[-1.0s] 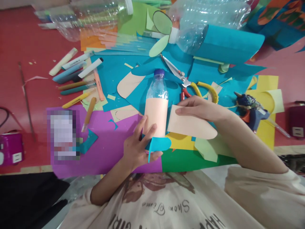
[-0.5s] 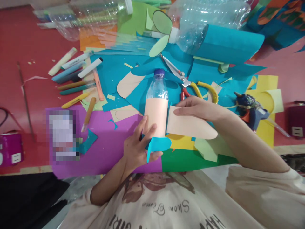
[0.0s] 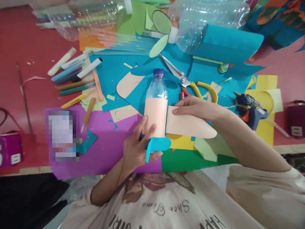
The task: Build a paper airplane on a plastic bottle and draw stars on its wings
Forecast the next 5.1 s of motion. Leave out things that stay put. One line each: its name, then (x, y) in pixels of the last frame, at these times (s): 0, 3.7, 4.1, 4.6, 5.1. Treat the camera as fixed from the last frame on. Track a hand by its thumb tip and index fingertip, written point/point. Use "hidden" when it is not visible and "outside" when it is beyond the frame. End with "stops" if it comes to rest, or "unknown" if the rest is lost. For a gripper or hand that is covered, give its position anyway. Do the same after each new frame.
plastic bottle with peach wrap and blue tail: (156, 114) (153, 125) (146, 121) (146, 120) (142, 101)
peach paper wing: (190, 123) (111, 129) (111, 124) (112, 125) (111, 102)
peach paper wing: (129, 84) (129, 84) (129, 84) (132, 77) (195, 9)
left hand: (162, 152)/(156, 125) (146, 80)/(151, 78) (111, 80)/(121, 75) (12, 104)/(37, 83) (154, 130)/(163, 122)
right hand: (168, 113)/(172, 118) (158, 130)/(155, 110) (159, 100)/(154, 101) (146, 69)/(143, 71) outside

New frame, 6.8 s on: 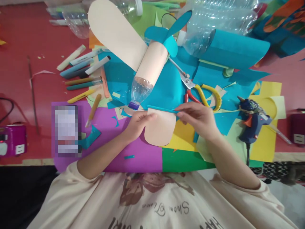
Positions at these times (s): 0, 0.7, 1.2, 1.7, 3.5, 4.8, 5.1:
peach paper wing: (160, 126) (167, 120) (168, 124) (184, 119) (155, 125) (154, 127) (154, 127)
dark blue hot glue gun: (254, 117) (254, 117) (254, 117) (254, 117) (218, 118) (185, 127) (185, 127)
left hand: (158, 114)/(155, 123) (163, 126)/(168, 116) (162, 132)/(164, 110) (162, 135)/(167, 124) (158, 116)/(167, 108) (146, 119)/(165, 107) (147, 119)/(166, 107)
right hand: (175, 113)/(175, 112) (167, 125)/(170, 111) (175, 121)/(174, 115) (191, 109)/(194, 105) (210, 126)/(210, 128) (171, 135)/(179, 140) (171, 134)/(179, 140)

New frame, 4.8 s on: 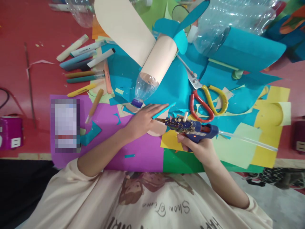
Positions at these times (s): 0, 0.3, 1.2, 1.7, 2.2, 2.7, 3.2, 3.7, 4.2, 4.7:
peach paper wing: (158, 127) (158, 127) (158, 126) (158, 125) (158, 124) (158, 124) (158, 124) (159, 124) (163, 122) (167, 123)
dark blue hot glue gun: (192, 129) (192, 129) (195, 127) (198, 125) (201, 123) (204, 121) (208, 121) (211, 121) (273, 121) (273, 126)
left hand: (149, 118)/(169, 107) (149, 118)/(170, 106) (155, 115)/(169, 106) (157, 115)/(170, 107) (156, 115)/(170, 106) (157, 115)/(170, 106) (156, 116)/(171, 107) (156, 116)/(172, 107) (166, 114)/(168, 113) (170, 117)/(168, 120)
right hand: (175, 136)/(182, 141) (175, 135)/(182, 141) (178, 132)/(188, 140) (181, 130)/(191, 140) (184, 129)/(193, 141) (187, 126)/(197, 137) (189, 126)/(198, 135) (192, 126)/(199, 132) (247, 127)/(254, 123) (285, 129)/(280, 137)

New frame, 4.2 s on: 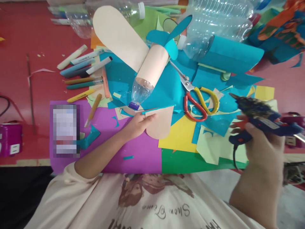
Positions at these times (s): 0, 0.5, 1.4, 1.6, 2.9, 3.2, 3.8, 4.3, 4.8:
plastic bottle with peach wrap and blue tail: (152, 68) (152, 68) (151, 69) (152, 70) (158, 99) (155, 105) stops
peach paper wing: (120, 38) (120, 38) (119, 39) (119, 47) (123, 86) (129, 102) stops
peach paper wing: (160, 123) (163, 123) (199, 129) (198, 130) (199, 111) (192, 107) (186, 103) stops
left hand: (161, 115)/(164, 115) (164, 118)/(165, 121) (134, 99)/(128, 92) (142, 106)/(132, 90) (164, 124)/(171, 107) (163, 130)/(164, 111) (164, 133)/(163, 111) stops
right hand: (237, 124)/(243, 120) (272, 125)/(268, 132) (206, 127)/(207, 129) (202, 127)/(203, 131) (190, 100)/(191, 103) (178, 97)/(182, 102) (166, 94)/(173, 99) stops

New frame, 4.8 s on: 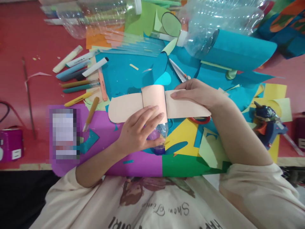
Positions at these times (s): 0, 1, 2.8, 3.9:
peach paper wing: (187, 106) (186, 106) (193, 102) (194, 102)
right hand: (166, 97)/(172, 101) (167, 93)/(173, 100) (171, 111)/(169, 117) (169, 114)/(174, 125)

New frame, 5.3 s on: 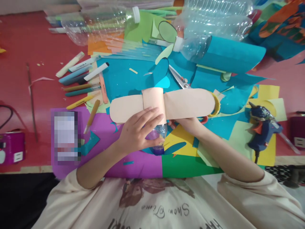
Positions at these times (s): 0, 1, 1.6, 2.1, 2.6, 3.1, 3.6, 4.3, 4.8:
plastic bottle with peach wrap and blue tail: (154, 110) (153, 107) (153, 107) (156, 107) (157, 107) (158, 107) (157, 106) (155, 80) (154, 74)
peach paper wing: (126, 108) (127, 105) (126, 106) (128, 107) (129, 105) (130, 105) (129, 106) (143, 107) (149, 103)
peach paper wing: (189, 104) (181, 104) (179, 103) (191, 100) (188, 101) (191, 100) (191, 100) (170, 51) (154, 46)
left hand: (164, 138)/(163, 116) (163, 139)/(164, 111) (162, 140)/(162, 112) (158, 131)/(162, 112) (159, 131)/(164, 112) (159, 130)/(165, 111) (159, 134)/(165, 111) (132, 108)/(134, 90) (140, 107)/(140, 94)
right hand: (170, 113)/(169, 125) (153, 132)/(160, 122) (157, 130)/(158, 117) (166, 123)/(165, 117) (164, 121)/(163, 116) (161, 121)/(166, 119) (157, 132)/(160, 115) (175, 95)/(179, 83) (158, 137)/(159, 128)

